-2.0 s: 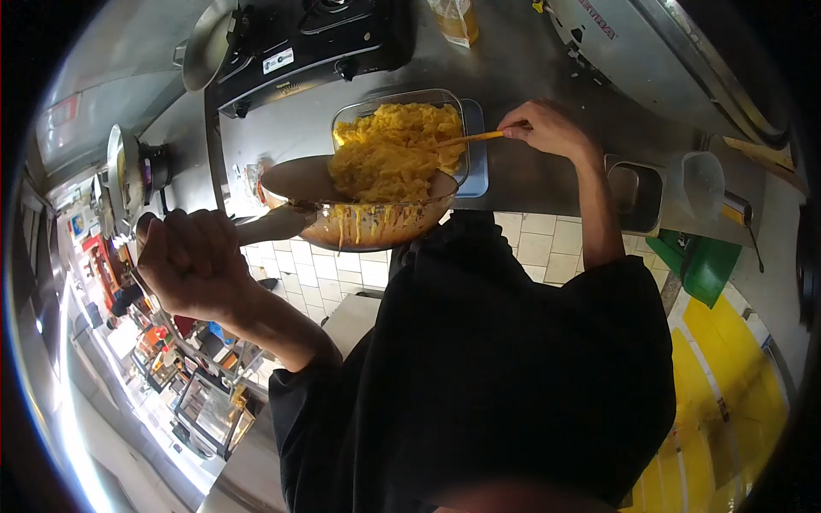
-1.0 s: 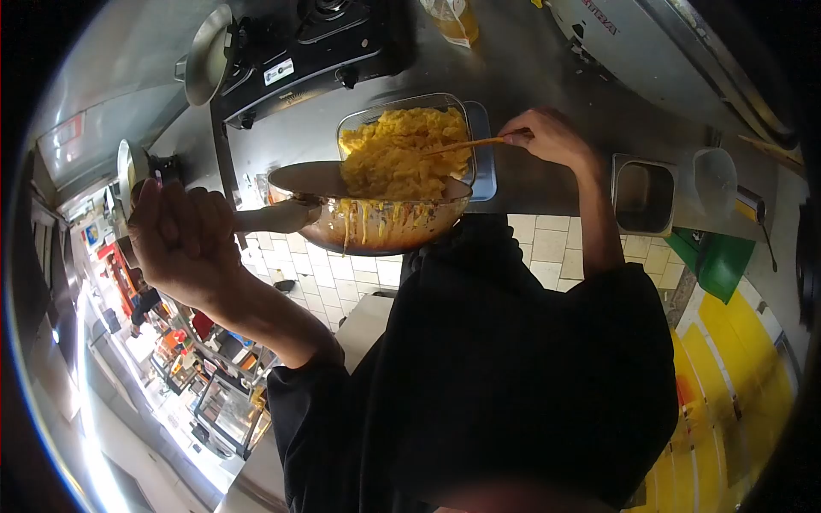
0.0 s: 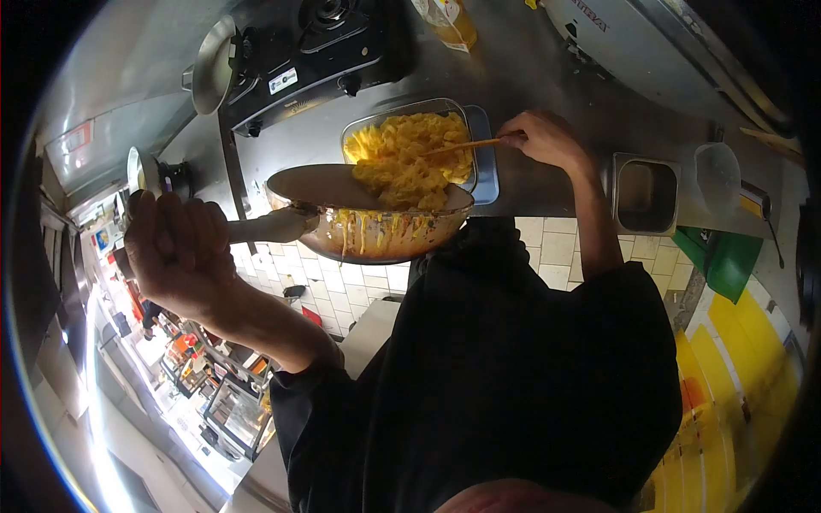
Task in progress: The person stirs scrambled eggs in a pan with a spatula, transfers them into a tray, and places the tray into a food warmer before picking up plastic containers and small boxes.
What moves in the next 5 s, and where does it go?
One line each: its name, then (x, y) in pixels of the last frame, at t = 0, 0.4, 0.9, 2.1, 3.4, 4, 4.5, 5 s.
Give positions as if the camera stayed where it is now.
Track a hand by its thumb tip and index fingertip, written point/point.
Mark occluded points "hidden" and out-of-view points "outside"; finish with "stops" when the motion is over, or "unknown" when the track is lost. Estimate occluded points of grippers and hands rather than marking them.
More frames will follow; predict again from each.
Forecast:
beige frying pan: (368, 215) (370, 221) (381, 215) (345, 260) (293, 285) (286, 254) (308, 238) (306, 225)
orange spatula: (464, 145) (439, 177) (434, 184) (404, 198) (336, 84) (198, 141) (215, 227) (232, 201)
scrambled eggs: (407, 164) (423, 173) (420, 150) (443, 232) stops
left hand: (138, 203)/(158, 250) (133, 199)/(158, 246) (146, 213)/(167, 257) (133, 295)/(162, 323) (93, 372)/(128, 380) (71, 327)/(103, 337) (67, 308)/(103, 323) (70, 308)/(104, 320)
right hand: (507, 141)/(503, 136) (493, 162)/(485, 157) (480, 177)/(477, 176) (443, 187)/(442, 184) (358, 62)/(379, 54) (224, 77)/(231, 60) (231, 177)/(252, 158) (248, 167)/(263, 151)

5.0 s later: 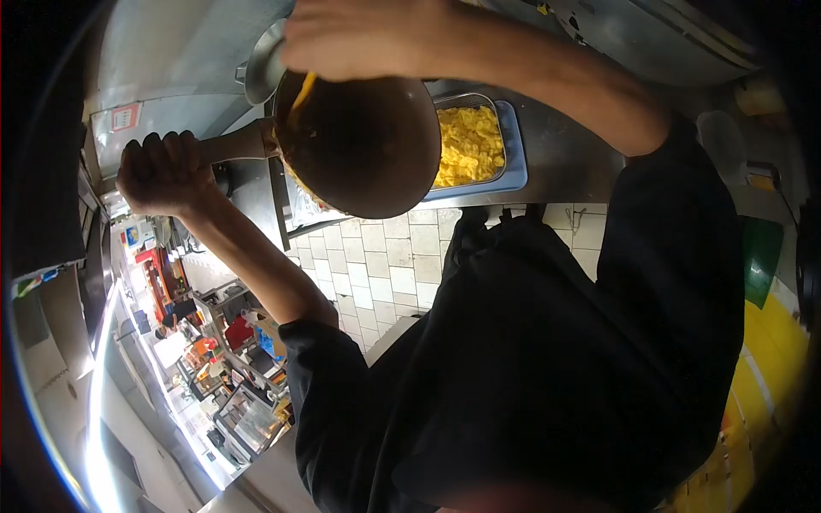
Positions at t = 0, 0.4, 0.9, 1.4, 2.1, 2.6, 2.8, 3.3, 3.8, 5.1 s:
beige frying pan: (357, 136) (361, 152) (364, 140) (365, 125) (361, 77) (360, 104) (355, 104) (356, 117) (352, 136) (326, 167)
orange spatula: (305, 90) (299, 137) (284, 109) (302, 94) (340, 119) (363, 134) (399, 187) (411, 194) (452, 113) (446, 118)
left hand: (123, 153)/(148, 179) (121, 155)/(146, 181) (120, 150)/(144, 174) (119, 142)/(143, 169) (123, 144)/(151, 166) (133, 170)/(157, 188) (130, 177)/(164, 197) (146, 185)/(183, 202) (155, 169)/(184, 185) (153, 230)/(181, 232)
right hand: (325, 65)/(339, 57) (317, 96)/(337, 96) (314, 53)/(337, 44) (338, 55)/(355, 51) (363, 142)/(369, 133) (410, 141)/(406, 130) (453, 196)/(441, 182) (455, 220)/(440, 198) (524, 122)/(489, 105) (500, 105)/(467, 102)

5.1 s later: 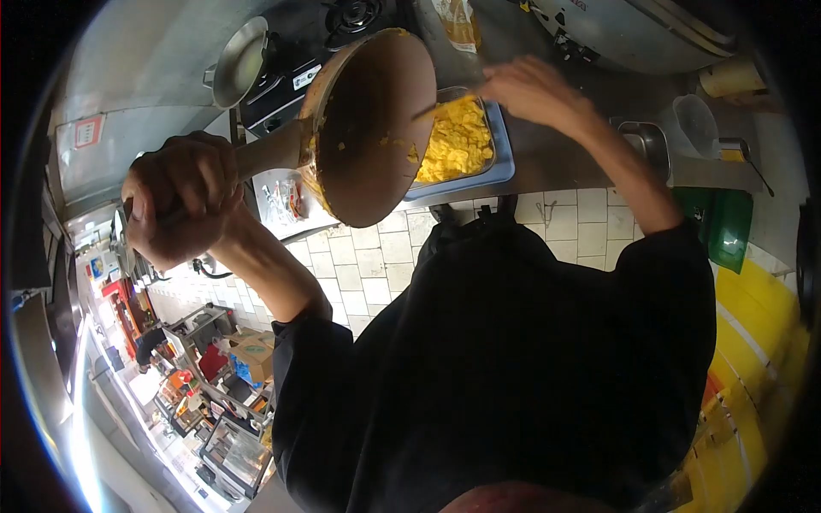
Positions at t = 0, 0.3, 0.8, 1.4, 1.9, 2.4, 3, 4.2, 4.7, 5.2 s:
beige frying pan: (368, 127) (391, 132) (396, 138) (403, 130) (405, 110) (386, 121) (358, 135) (356, 126) stops
orange spatula: (449, 104) (391, 44) (400, 61) (363, 104) (371, 111) (378, 117) (400, 122) (404, 199) (427, 163) (401, 175)
left hand: (128, 207)/(166, 215) (122, 190)/(160, 207) (118, 185)/(158, 204) (123, 157)/(157, 173) (121, 148)/(156, 164) (100, 186)/(138, 198) (99, 226)/(143, 239) (156, 262)/(188, 264) (174, 248)/(209, 251) (181, 239)/(215, 245)
right hand: (505, 90)/(471, 88) (471, 49)/(455, 34) (453, 59)/(441, 55) (415, 95)/(415, 85) (399, 116)/(408, 112) (394, 85)/(393, 86) (426, 97)/(417, 95) (437, 219)/(431, 207) (446, 193)/(446, 180) (424, 196)/(422, 184)

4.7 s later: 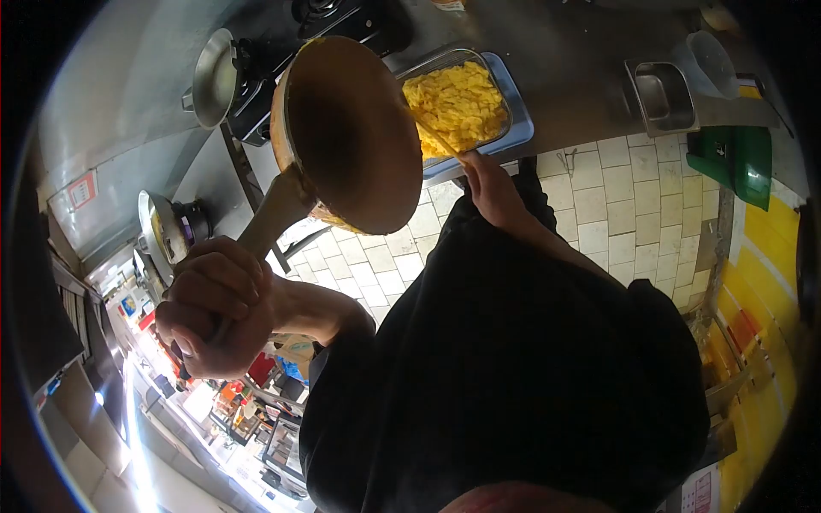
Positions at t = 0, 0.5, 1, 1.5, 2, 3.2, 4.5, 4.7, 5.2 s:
beige frying pan: (346, 135) (345, 126) (310, 153) (262, 175) (203, 221) (170, 172) (250, 17) (262, 27) (255, 43)
orange spatula: (439, 140) (413, 158) (459, 127) (472, 104) (302, 78) (371, 7) (477, 92) (468, 113) (415, 162)
left hand: (176, 339)/(214, 324) (180, 329)/(219, 316) (175, 342)/(210, 331) (147, 327)/(177, 323) (145, 295)/(166, 289) (134, 233)/(154, 227) (256, 126)/(262, 104) (270, 137)/(281, 113) (317, 189)/(325, 178)
right hand: (466, 169)/(464, 155) (443, 176)/(438, 163) (485, 163)/(483, 148) (502, 145)/(499, 136) (353, 71)/(337, 59) (419, 44)/(416, 25) (511, 131)/(510, 115) (499, 144)/(500, 128) (443, 186)/(438, 168)

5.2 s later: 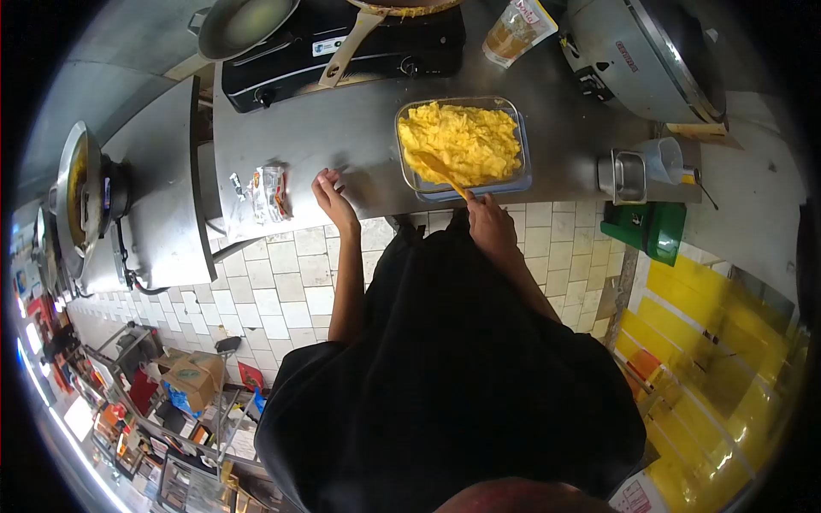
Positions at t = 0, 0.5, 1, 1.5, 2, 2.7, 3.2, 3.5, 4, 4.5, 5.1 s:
orange spatula: (450, 181) (494, 174) (506, 168) (521, 138) (519, 152) (520, 161) (392, 36) (360, 31) stops
small torn foil strip: (237, 186) (237, 186) (237, 186) (237, 186) (237, 186) (237, 186) (237, 186) (237, 186) (237, 186) (234, 188) (253, 211)
left hand: (320, 178)/(328, 170) (327, 160)/(339, 159) (411, 183)/(406, 191) (415, 185)/(410, 192) (420, 190)/(413, 197) (409, 190)/(407, 200) (359, 193)/(362, 199) (342, 212)/(347, 217) (330, 212)/(337, 217) (226, 192)/(223, 192) (269, 208)/(264, 206)
right hand: (474, 210)/(470, 192) (505, 215)/(507, 196) (528, 199)/(526, 186) (541, 171)/(538, 157) (541, 180)/(539, 170) (541, 194)/(540, 184) (390, 52)/(386, 46) (348, 39)/(353, 38) (340, 45)/(354, 44) (403, 161)/(405, 171) (397, 175)/(395, 182)

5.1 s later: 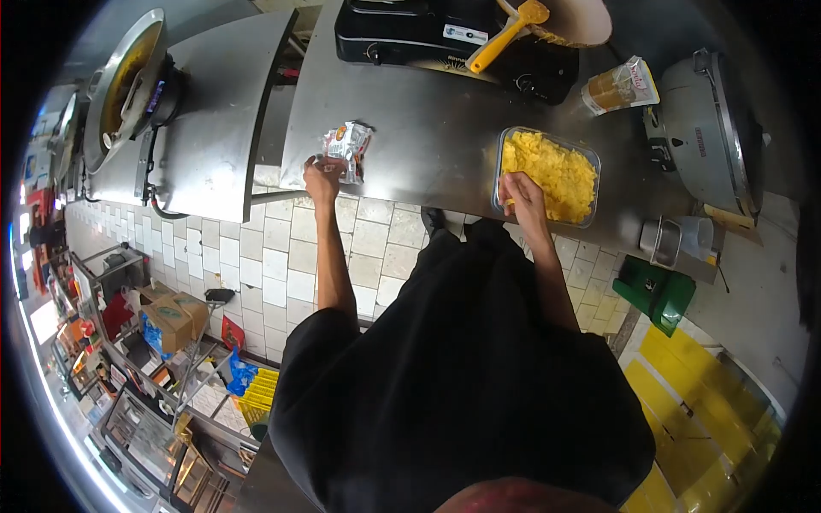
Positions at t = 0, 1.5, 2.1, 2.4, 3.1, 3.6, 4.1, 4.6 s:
printed foil packet: (346, 150) (671, 345) (690, 315) (677, 300) (681, 298) hidden hidden hidden
left hand: (340, 166)/(335, 162) (666, 346)/(680, 326) (685, 317)/(691, 302) (675, 301)/(676, 284) (665, 294)/(657, 294) (627, 375)/(619, 372) (586, 356)/(583, 352) (527, 331)/(523, 323)
right hand: (508, 177)/(500, 183) (666, 348)/(670, 339) (684, 344)/(680, 343) (666, 344)/(660, 344) (670, 342)/(662, 342) (657, 325)/(652, 325) (654, 395)/(645, 396) (615, 214)/(610, 206)

